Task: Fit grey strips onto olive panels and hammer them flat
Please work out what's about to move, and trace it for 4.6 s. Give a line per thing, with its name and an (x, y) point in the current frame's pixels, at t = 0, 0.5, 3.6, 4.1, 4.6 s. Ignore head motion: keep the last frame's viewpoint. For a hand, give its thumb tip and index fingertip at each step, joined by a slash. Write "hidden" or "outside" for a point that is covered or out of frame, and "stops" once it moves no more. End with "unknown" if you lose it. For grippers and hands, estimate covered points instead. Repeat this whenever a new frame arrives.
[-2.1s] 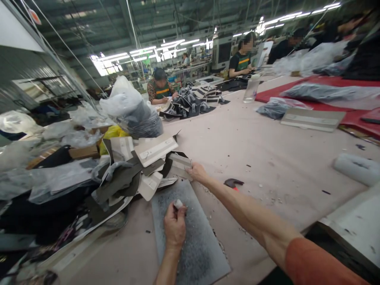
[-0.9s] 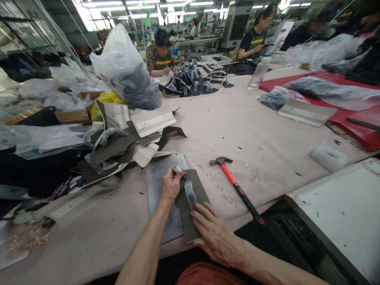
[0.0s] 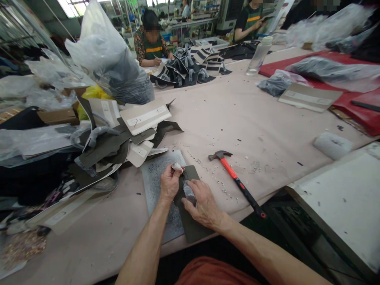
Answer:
small white-wrapped punch tool: (177, 167) (180, 169) hidden hidden (170, 202)
olive panel with grey strip: (194, 203) (197, 205) hidden hidden (207, 197)
right hand: (185, 200)/(186, 184) (199, 193)/(198, 179) unknown

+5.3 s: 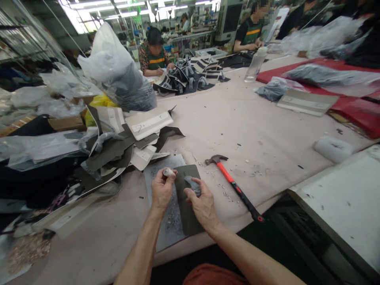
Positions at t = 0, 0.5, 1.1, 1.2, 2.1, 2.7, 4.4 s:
claw hammer with red and black handle: (233, 184) (233, 184) (233, 184) (233, 184) (230, 173) (223, 166) (225, 178)
small white-wrapped punch tool: (169, 173) (177, 167) (181, 169) (181, 169) (183, 171) (183, 172) (159, 167)
left hand: (175, 173)/(173, 171) (181, 168)/(180, 167) (184, 171)/(183, 169) (185, 172)/(185, 170) (188, 175)/(187, 172) (187, 174)/(187, 171) (168, 165)/(166, 166)
right hand: (188, 189)/(191, 180) (186, 194)/(188, 185) (187, 196)/(188, 184) (205, 187)/(206, 177) (228, 173)/(230, 182) (221, 169)/(224, 175) (203, 189)/(194, 183)

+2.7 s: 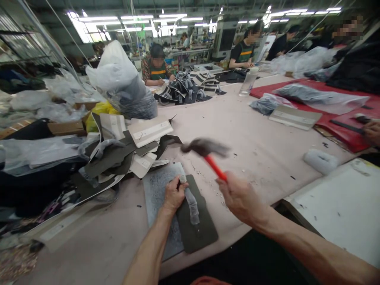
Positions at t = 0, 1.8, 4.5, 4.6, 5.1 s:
claw hammer with red and black handle: (221, 176) (227, 191) stops
small white-wrapped punch tool: (182, 180) (159, 176) hidden (155, 185) (159, 185)
olive panel with grey strip: (195, 213) (191, 202) hidden hidden hidden
left hand: (185, 183)/(186, 180) (168, 174)/(165, 174) (152, 187)/(161, 189) (157, 186)/(161, 184) (162, 184)/(161, 183)
right hand: (220, 179)/(222, 185) (202, 199)/(193, 193) (127, 185)/(124, 182) (148, 151)/(146, 149) (162, 126)/(164, 123)

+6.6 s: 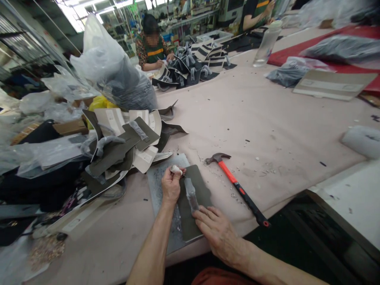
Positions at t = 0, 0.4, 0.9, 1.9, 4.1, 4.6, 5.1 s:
claw hammer with red and black handle: (236, 184) (236, 184) (236, 184) (209, 179) (247, 175) stops
small white-wrapped punch tool: (176, 169) (178, 169) (181, 170) (184, 174) (170, 176) stops
olive panel with grey strip: (334, 85) (334, 85) (334, 85) (334, 85) (334, 85) (198, 130) (225, 138)
left hand: (180, 170)/(178, 168) (182, 170)/(181, 169) (184, 172)/(184, 170) (187, 177)/(189, 173) (176, 177)/(172, 175) stops
right hand: (206, 231)/(193, 224) (207, 230)/(193, 223) (204, 242)/(195, 228) (213, 181)/(222, 187) (209, 170)/(199, 161) (212, 127)/(214, 121) (244, 152)/(232, 147)

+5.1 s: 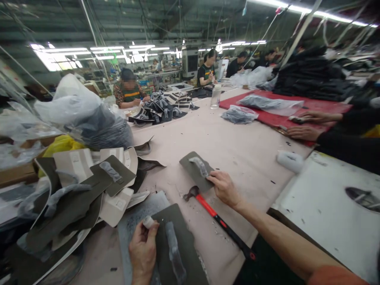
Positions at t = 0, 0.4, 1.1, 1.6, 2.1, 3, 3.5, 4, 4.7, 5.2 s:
claw hammer with red and black handle: (217, 218) (217, 218) (217, 218) (217, 218) (217, 218) (210, 232) (216, 196) (208, 213) (214, 236) (214, 236)
small white-wrapped punch tool: (148, 223) (147, 223) (111, 239) (158, 216) (162, 214) (167, 217) (168, 214) (168, 216) (139, 230) (142, 227)
olive panel with grey strip: (177, 249) (177, 249) (184, 245) (186, 256) (186, 256) (189, 259) (189, 259) (189, 259) (186, 242) hidden
olive panel with grey strip: (199, 171) (206, 182) stops
left hand: (156, 222)/(151, 220) (156, 223)/(151, 220) (121, 233)/(121, 231) (163, 216)/(162, 213) (166, 215)/(164, 211) (171, 219)/(171, 215) (172, 220)/(172, 215) (172, 220)/(172, 215) (148, 226)/(144, 225) (146, 227)/(148, 226)
right hand: (217, 183)/(207, 179) (211, 225)/(197, 212) (185, 235)/(181, 230) (170, 238)/(170, 227) (176, 242)/(174, 229) (208, 214)/(212, 223) (214, 203)/(216, 208) (211, 211)/(213, 213) (177, 225)/(178, 227) (159, 209)/(160, 196)

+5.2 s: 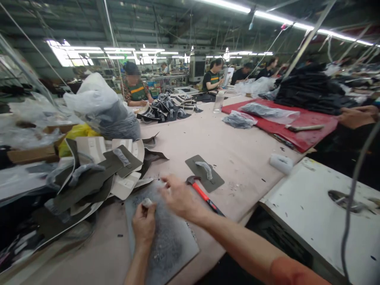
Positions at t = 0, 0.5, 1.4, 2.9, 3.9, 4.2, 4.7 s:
claw hammer with red and black handle: (204, 196) (204, 196) (204, 196) (205, 178) (207, 195) (216, 197) (216, 197)
small white-wrapped punch tool: (147, 203) (149, 203) (159, 196) (167, 197) (166, 198) (164, 198) (126, 188)
olive panel with grey strip: (204, 172) (211, 169) (178, 231) (182, 231) (182, 231) (182, 233) (170, 222)
left hand: (150, 204)/(152, 204) (155, 202)/(152, 202) (163, 195)/(161, 192) (170, 200)/(170, 196) (170, 201)/(170, 194) (171, 199)/(168, 195) (138, 188)/(129, 186)
right hand: (164, 185)/(165, 176) (206, 156)/(207, 152) (171, 221)/(172, 215) (204, 182)/(204, 191) (208, 197)/(209, 197) (182, 233)/(172, 233) (176, 210)/(175, 202)

